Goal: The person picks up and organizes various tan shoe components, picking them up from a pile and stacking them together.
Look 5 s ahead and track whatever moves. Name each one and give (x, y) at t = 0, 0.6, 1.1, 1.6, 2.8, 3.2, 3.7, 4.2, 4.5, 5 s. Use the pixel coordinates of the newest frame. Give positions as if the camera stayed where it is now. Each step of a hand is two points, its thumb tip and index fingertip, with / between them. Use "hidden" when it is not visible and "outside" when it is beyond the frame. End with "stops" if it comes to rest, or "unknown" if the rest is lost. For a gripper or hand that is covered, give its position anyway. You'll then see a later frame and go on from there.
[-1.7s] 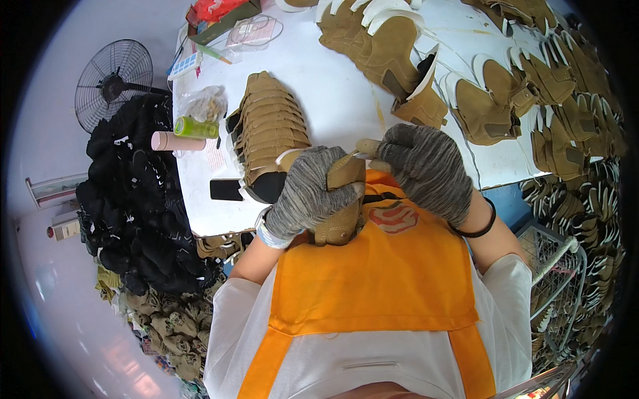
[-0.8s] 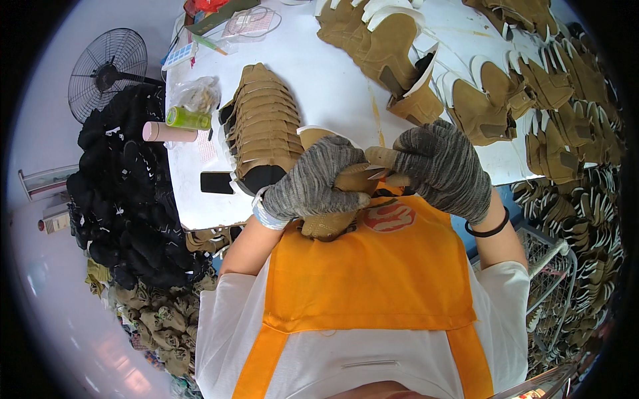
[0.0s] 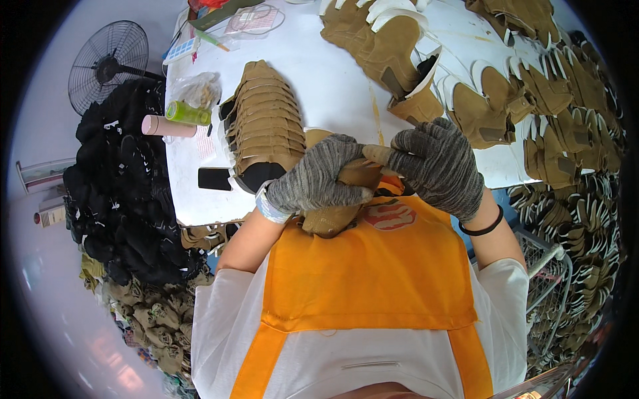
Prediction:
tan shoe upper with white toe edge: (341, 188) (339, 185) (341, 191) (341, 185) (345, 195) (344, 195) (337, 187) (337, 188) (337, 188) (332, 175)
small metal thread snips: (381, 170) (375, 162) (373, 161) (387, 126) (369, 164) (369, 169) (390, 128) (365, 164) (366, 163) (416, 114)
left hand: (371, 198)/(376, 158) (372, 190)/(381, 156) (374, 182)/(383, 163) (363, 193)/(357, 157) (369, 200)/(366, 171) (365, 194)/(369, 176) (355, 195)/(347, 162) (356, 194)/(351, 156) (360, 194)/(356, 157) (331, 153)/(336, 140)
right hand: (394, 168)/(375, 147) (392, 161)/(364, 142) (389, 157)/(361, 141) (390, 143)/(380, 117) (389, 159)/(370, 147) (380, 165)/(356, 153) (395, 138)/(385, 111) (377, 170)/(367, 148) (374, 165)/(354, 150) (413, 125)/(406, 109)

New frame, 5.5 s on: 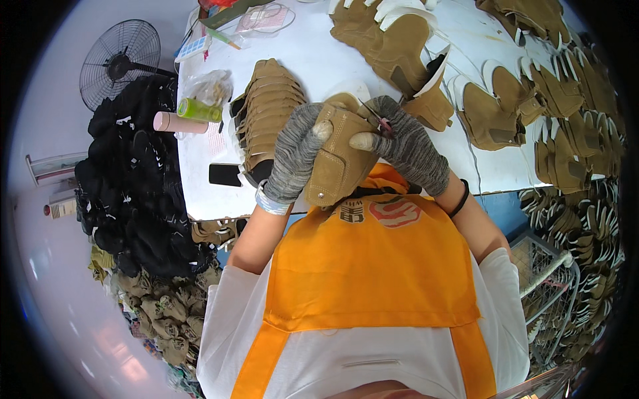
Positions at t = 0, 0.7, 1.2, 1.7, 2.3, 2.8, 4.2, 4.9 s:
tan shoe upper with white toe edge: (339, 150) (321, 108) (330, 107) (344, 99) (348, 112) (303, 113) (282, 103) (301, 111)
small metal thread snips: (379, 121) (399, 100) (404, 98) (419, 88) (408, 94) (394, 102) (409, 98) (394, 119)
left hand: (326, 127)/(332, 114) (295, 139)/(318, 111) (304, 127)/(304, 99) (291, 114)/(309, 96) (319, 143)/(338, 121) (301, 146)/(321, 102) (293, 155)/(296, 114) (269, 133)/(302, 102)
right hand: (353, 142)/(360, 118) (390, 119)/(377, 106) (393, 120)/(382, 100) (402, 91)/(395, 78) (395, 110)/(381, 95) (364, 131)/(371, 77) (389, 106)/(380, 108) (372, 123)/(361, 135)

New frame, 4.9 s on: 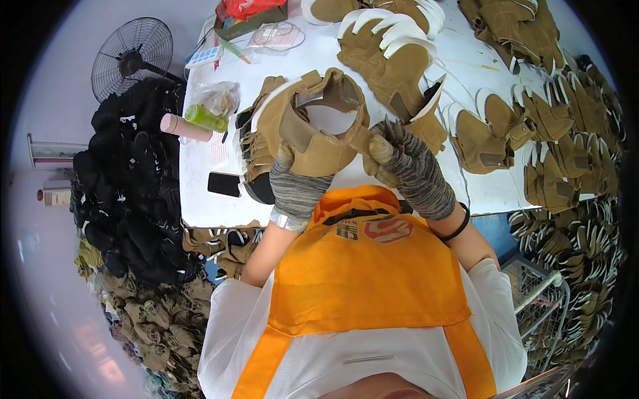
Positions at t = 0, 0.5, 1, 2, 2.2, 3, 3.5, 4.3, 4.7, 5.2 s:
tan shoe upper with white toe edge: (312, 125) (305, 128) (310, 126) (310, 114) (336, 99) (378, 104) (361, 106) (314, 132) (308, 122) (354, 148)
small metal thread snips: (393, 137) (420, 115) (405, 106) (427, 131) (403, 112) hidden hidden (377, 101) (416, 94) (370, 108)
left hand: (279, 142)/(310, 118) (285, 155)/(301, 124) (290, 158)/(305, 126) (322, 153)/(317, 129) (352, 160)/(356, 140) (367, 188)/(362, 174) (355, 189)/(364, 171) (300, 141)/(302, 118) (293, 150)/(299, 118) (328, 112)/(317, 100)
right hand: (375, 138)/(364, 150) (404, 135)/(392, 124) (385, 108)/(389, 92) (410, 146)/(419, 127) (387, 137)/(391, 116) (368, 129)/(350, 112) (360, 135)/(339, 112) (358, 110)/(355, 108) (390, 108)/(391, 96) (366, 114)/(373, 104)

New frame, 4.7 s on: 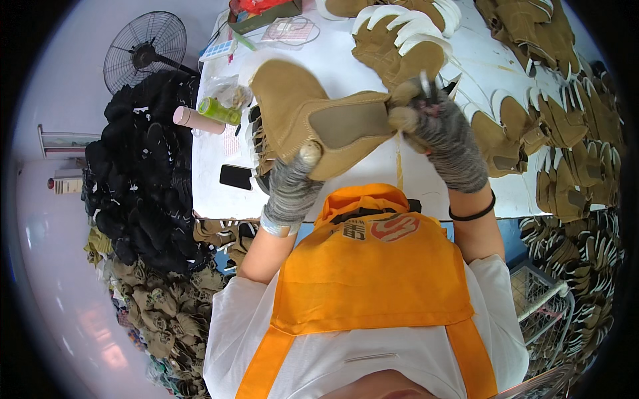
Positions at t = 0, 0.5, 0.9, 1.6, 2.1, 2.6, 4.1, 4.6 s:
tan shoe upper with white toe edge: (318, 120) (364, 147) (371, 170) (369, 203) (365, 203) (347, 172) (322, 92) (387, 135)
small metal thread snips: (427, 95) (381, 107) (373, 116) (394, 134) (386, 134) (357, 91) hidden hidden
left hand: (302, 148)/(310, 115) (339, 109)/(329, 97) (360, 143)/(356, 117) (343, 169)/(349, 158) (325, 183)/(337, 152) (290, 132)/(310, 120) (289, 126)/(307, 104) (356, 174)/(352, 168)
right hand: (401, 108)/(402, 95) (377, 113)/(385, 103) (365, 123)/(370, 112) (383, 153)/(377, 154) (375, 153)/(369, 151) (346, 112)/(339, 103) (383, 159)/(373, 150) (378, 170)/(374, 161)

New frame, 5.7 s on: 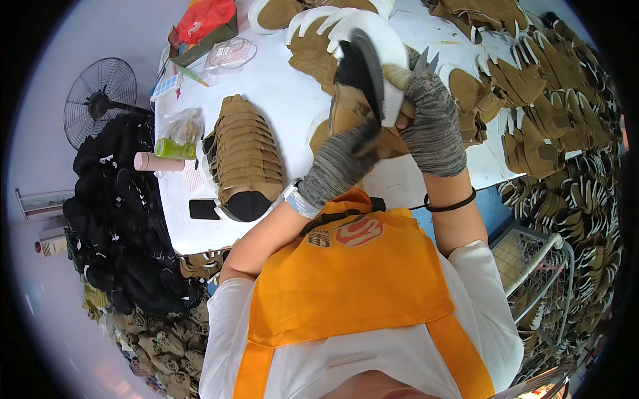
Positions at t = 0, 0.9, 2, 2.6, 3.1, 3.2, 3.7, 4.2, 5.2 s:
tan shoe upper with white toe edge: (367, 100) (271, 106) (276, 108) (293, 104) (264, 113) (265, 117) (265, 113) (268, 128) (274, 122)
small metal thread snips: (424, 68) hidden hidden (385, 114) (385, 91) (375, 104) (377, 120) (381, 139) (340, 170)
left hand: (377, 152)/(364, 125) (258, 161)/(263, 119) (239, 143)/(257, 118) (251, 123)/(279, 103) (227, 147)/(250, 120) (224, 149)/(248, 121) (253, 184)/(264, 134) (222, 167)/(253, 132) (239, 139)/(262, 118)
right hand: (399, 86)/(394, 66) (372, 174)/(371, 122) (354, 140)/(356, 122) (373, 115)/(348, 115) (357, 104)/(367, 80) (351, 116)/(360, 95) (357, 166)/(357, 107) (355, 158)/(346, 131) (306, 191)/(323, 139)

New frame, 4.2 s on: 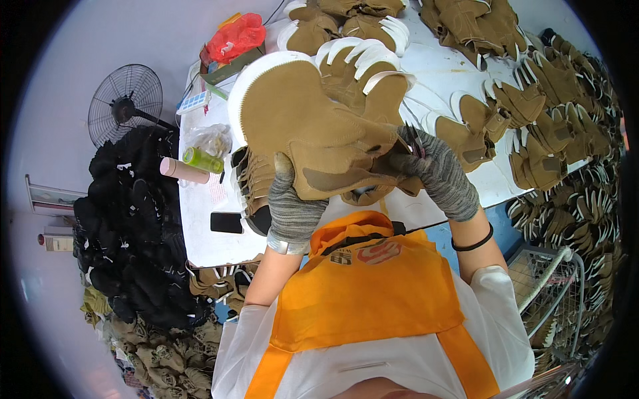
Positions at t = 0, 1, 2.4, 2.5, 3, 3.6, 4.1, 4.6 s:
tan shoe upper with white toe edge: (319, 130) (319, 129) (289, 115) (276, 118) (311, 92) (360, 122) (355, 173) (361, 173)
small metal thread snips: (414, 143) (383, 165) hidden hidden hidden (413, 129) (397, 176) hidden
left hand: (277, 158)/(303, 134) (280, 146)/(305, 127) (271, 162)/(288, 133) (259, 159)/(279, 129) (276, 134)/(297, 109) (323, 133)/(338, 131) (333, 190)/(340, 192) (333, 189)/(335, 186)
right hand: (395, 156)/(385, 137) (354, 182)/(367, 141) (363, 162)/(376, 117) (353, 177)/(367, 122) (391, 127)/(393, 103) (406, 121)/(412, 131) (388, 174)/(389, 178) (389, 183)/(392, 185)

